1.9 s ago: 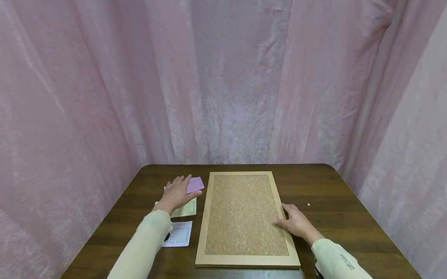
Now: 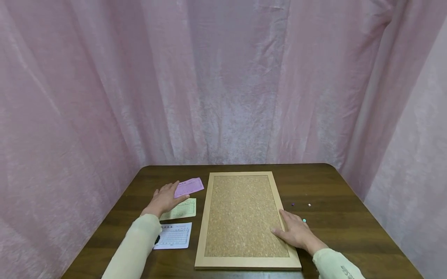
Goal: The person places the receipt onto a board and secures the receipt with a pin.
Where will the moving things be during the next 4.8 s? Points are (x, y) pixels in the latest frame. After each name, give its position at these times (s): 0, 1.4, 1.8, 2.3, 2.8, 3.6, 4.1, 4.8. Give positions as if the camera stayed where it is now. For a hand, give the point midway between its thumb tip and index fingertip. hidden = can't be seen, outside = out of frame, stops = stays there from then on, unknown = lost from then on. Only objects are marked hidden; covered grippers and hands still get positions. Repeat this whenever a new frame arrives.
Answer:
left hand: (182, 188) (166, 185) (164, 187) (164, 187) (165, 188) (165, 191) stops

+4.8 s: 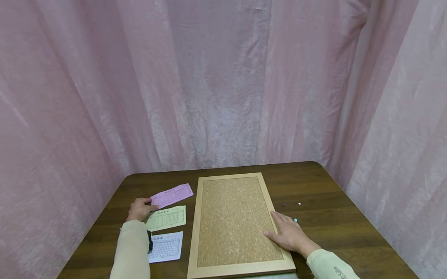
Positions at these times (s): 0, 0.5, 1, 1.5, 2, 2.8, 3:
pink paper receipt: (172, 196) (172, 196) (172, 194) (168, 193) (166, 189) (163, 178) (165, 177)
left hand: (153, 203) (153, 203) (154, 202) (149, 198) (148, 192) (143, 181) (144, 179)

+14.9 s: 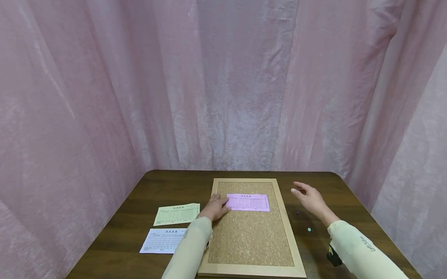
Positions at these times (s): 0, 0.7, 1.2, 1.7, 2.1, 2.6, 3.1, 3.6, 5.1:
right hand: (290, 185) (301, 188) (308, 194) (312, 199) (315, 202) (314, 207) (310, 213) (309, 216) (305, 216)

